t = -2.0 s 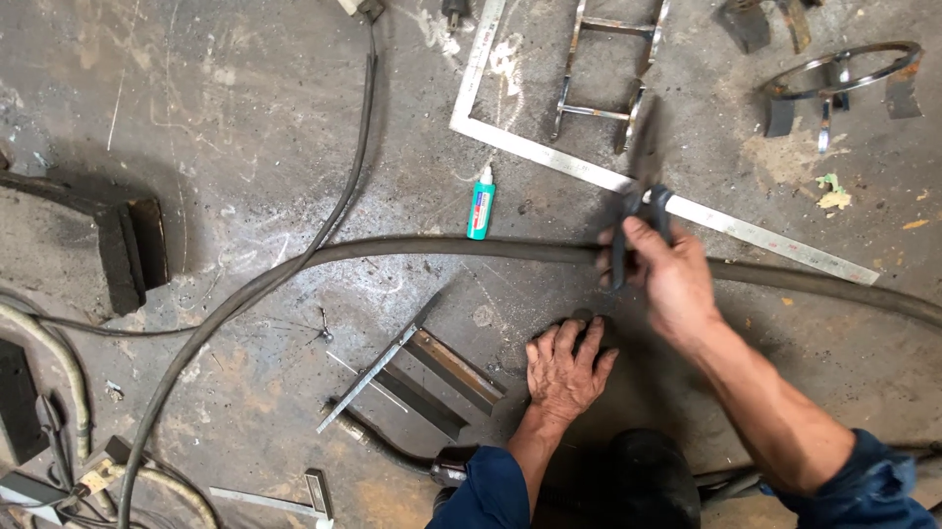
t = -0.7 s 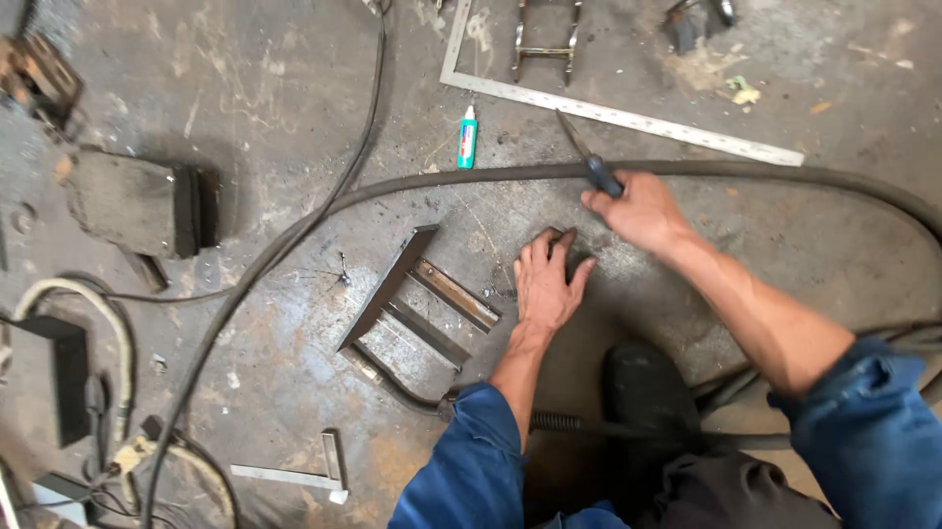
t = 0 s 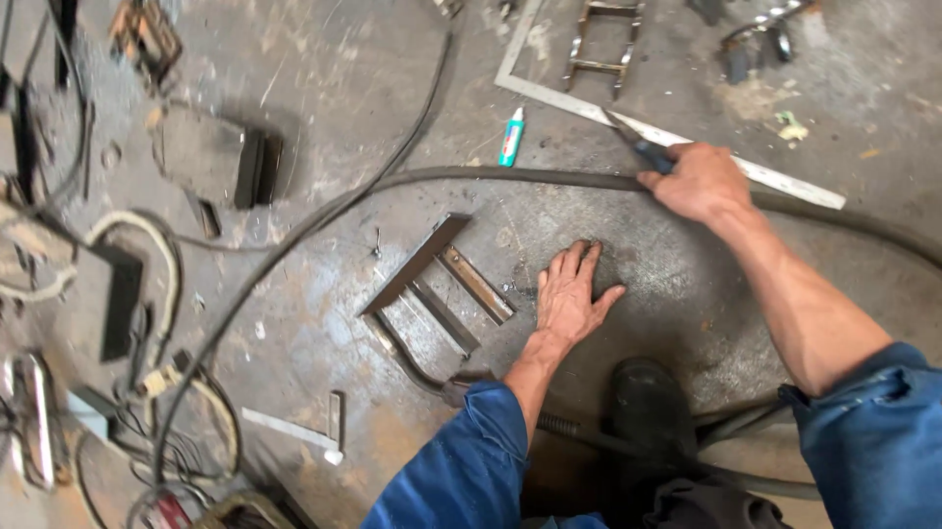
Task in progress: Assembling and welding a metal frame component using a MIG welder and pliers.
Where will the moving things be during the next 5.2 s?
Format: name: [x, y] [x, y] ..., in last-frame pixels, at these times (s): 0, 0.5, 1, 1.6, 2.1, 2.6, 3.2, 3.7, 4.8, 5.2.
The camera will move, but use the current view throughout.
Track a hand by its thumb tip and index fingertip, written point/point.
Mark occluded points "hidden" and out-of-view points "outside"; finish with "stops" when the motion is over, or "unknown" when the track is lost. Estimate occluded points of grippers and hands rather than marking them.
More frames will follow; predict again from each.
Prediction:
long-nose pliers with dark handles: [645, 148] [670, 121] [674, 153] [652, 291] stops
small slotted steel plate: hidden hidden hidden hidden hidden hidden hidden outside [602, 346] [581, 378]
bunch of flat steel pieces: hidden hidden hidden hidden outside outside [866, 323] stops
left hand: [621, 292]/[596, 243] [618, 291]/[593, 239] [612, 290]/[587, 246] [724, 252]/[709, 216] [774, 202]/[759, 151] [765, 229]/[750, 176] [762, 232]/[755, 180] [772, 202]/[766, 154] [580, 315]/[589, 335] [560, 353]/[567, 338]
right hand: [641, 177]/[662, 166] [681, 152]/[701, 131] [671, 188]/[687, 171] [771, 141]/[785, 134] outside outside outside outside [618, 331]/[613, 349] [603, 380]/[599, 366]

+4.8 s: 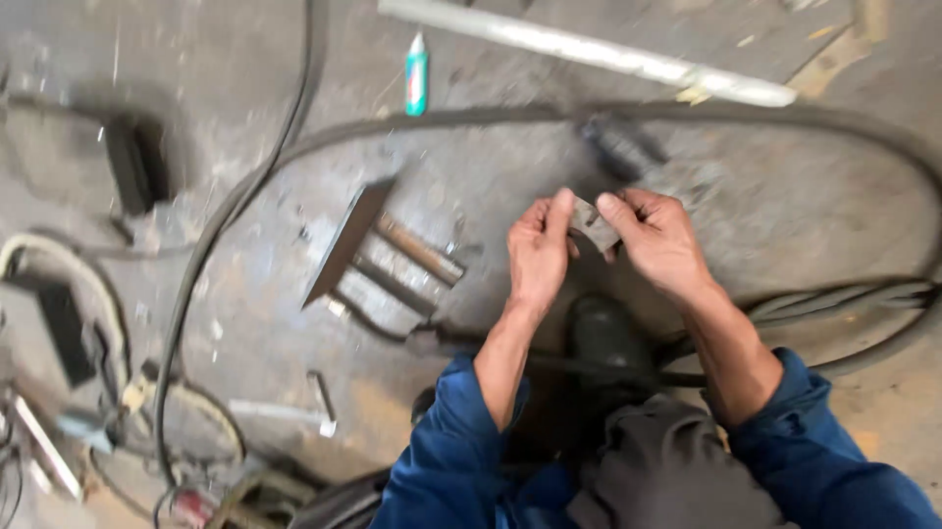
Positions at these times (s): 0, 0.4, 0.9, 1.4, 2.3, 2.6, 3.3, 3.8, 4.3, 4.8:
small slotted steel plate: [592, 225] [572, 267] [581, 271] [596, 250] [547, 234] [538, 230] [522, 248] [507, 243] [509, 240] [452, 247]
small slotted steel plate: hidden hidden hidden outside [597, 230] [596, 229] [587, 221] [583, 223] [587, 226] [590, 246]
narrow flat steel strip: hidden hidden hidden hidden [609, 204] [608, 208] [601, 212] [609, 195] [631, 181] [631, 181]
left hand: [565, 198]/[577, 219] [552, 241]/[557, 228] [596, 279]/[582, 253] [605, 270]/[589, 242] [561, 242]/[558, 217] [534, 242]/[535, 219] [529, 240]/[534, 244] [519, 238]/[513, 233] [516, 240]/[519, 237] [462, 253]/[460, 246]
right hand: [604, 204]/[603, 225] [597, 259]/[592, 248] [598, 237]/[597, 234] outside [623, 223]/[617, 221] [615, 231]/[615, 224] [609, 235]/[612, 221] [619, 213]/[621, 191] [593, 236]/[610, 222] [602, 238]/[604, 234]

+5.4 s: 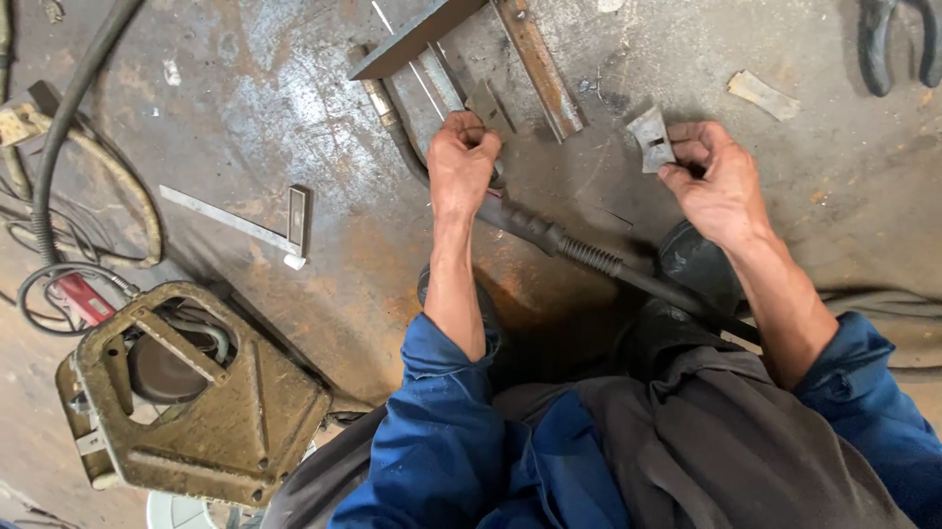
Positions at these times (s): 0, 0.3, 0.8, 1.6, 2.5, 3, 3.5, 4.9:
small slotted steel plate: [490, 112] [466, 108] [438, 90] [428, 88] [437, 92] stops
small slotted steel plate: [651, 140] [655, 138] [652, 142] [661, 136] [647, 147] [558, 131] [540, 110] [625, 138]
narrow flat steel strip: [764, 96] [764, 96] [764, 96] [764, 96] [764, 96] [764, 96] [758, 77] [657, 127]
left hand: [492, 133]/[485, 127] [475, 131]/[463, 127] [469, 113]/[447, 114] [450, 92]/[425, 99] [465, 120]/[478, 117] [531, 148]/[527, 144] [535, 121]/[544, 128] [610, 149]/[626, 137]
right hand: [665, 171]/[671, 139] [663, 168]/[670, 133] [662, 175]/[675, 135] [653, 179]/[686, 137] [661, 176]/[660, 159] [586, 143]/[588, 149] [749, 76]/[751, 74] [645, 141]/[669, 117]

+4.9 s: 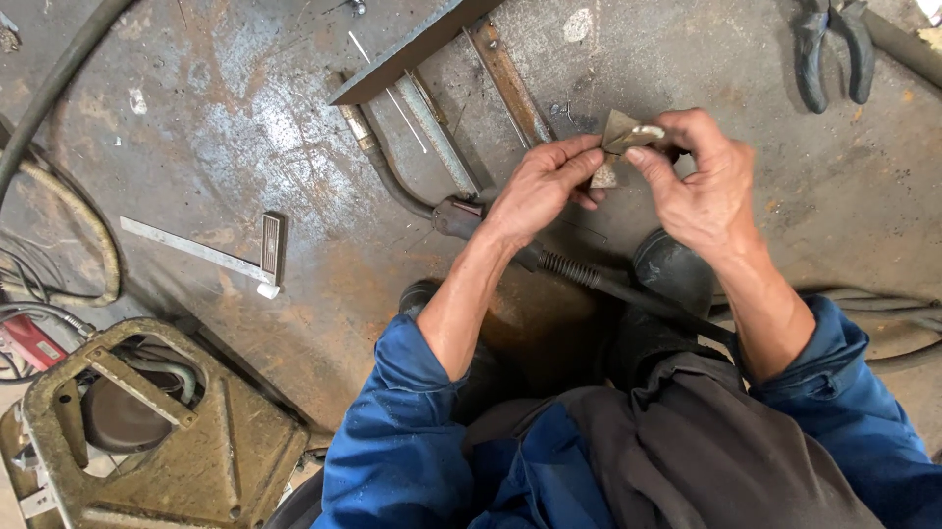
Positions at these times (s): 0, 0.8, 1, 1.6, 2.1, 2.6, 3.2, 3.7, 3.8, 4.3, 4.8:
small slotted steel plate: [430, 107] [430, 107] [430, 107] [428, 94] [478, 109] [443, 111] stops
small slotted steel plate: [614, 145] [619, 142] [607, 145] [605, 145] [605, 127] hidden hidden hidden hidden hidden hidden
narrow flat steel strip: [645, 135] [628, 121] [607, 120] [578, 139] [560, 122] [474, 109] [470, 107] [468, 107] [468, 108] [466, 105] [472, 99]
left hand: [598, 156]/[612, 145] [601, 154]/[604, 136] [546, 129]/[537, 123] [451, 107]/[432, 120] [486, 125]/[475, 143] [462, 134]/[449, 143] [464, 135]/[445, 142] [462, 134]/[444, 142] [460, 135]/[443, 141] [464, 132]/[447, 142] [466, 129]/[451, 135]
right hand: [633, 148]/[656, 126] [618, 152]/[626, 147] [615, 151]/[624, 143] [610, 154]/[613, 135] [595, 130]/[602, 111] [522, 114]/[517, 96] [510, 107]/[505, 89] [516, 106]/[510, 93] [523, 109]/[513, 92] [518, 99]/[505, 86] [523, 96]/[509, 82]

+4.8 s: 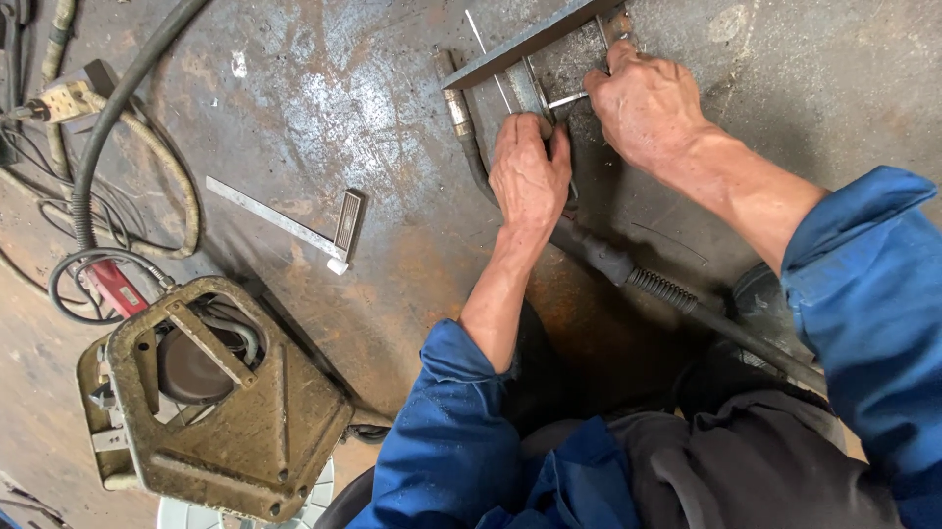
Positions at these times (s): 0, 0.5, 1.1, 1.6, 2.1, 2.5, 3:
small slotted steel plate: [543, 106] [546, 97] [541, 92] [537, 87] hidden hidden hidden
narrow flat steel strip: [570, 98] [582, 83] [581, 81] [579, 82] [601, 70] stops
left hand: [561, 128]/[544, 133] [569, 123]/[538, 124] [561, 117]/[543, 112] [577, 107]/[561, 96] [573, 91]/[576, 76] [567, 92]/[574, 73] [581, 80]/[575, 79]
right hand: [624, 102]/[611, 85] [613, 111]/[623, 61] [622, 102]/[643, 99] [629, 105]/[653, 99] stops

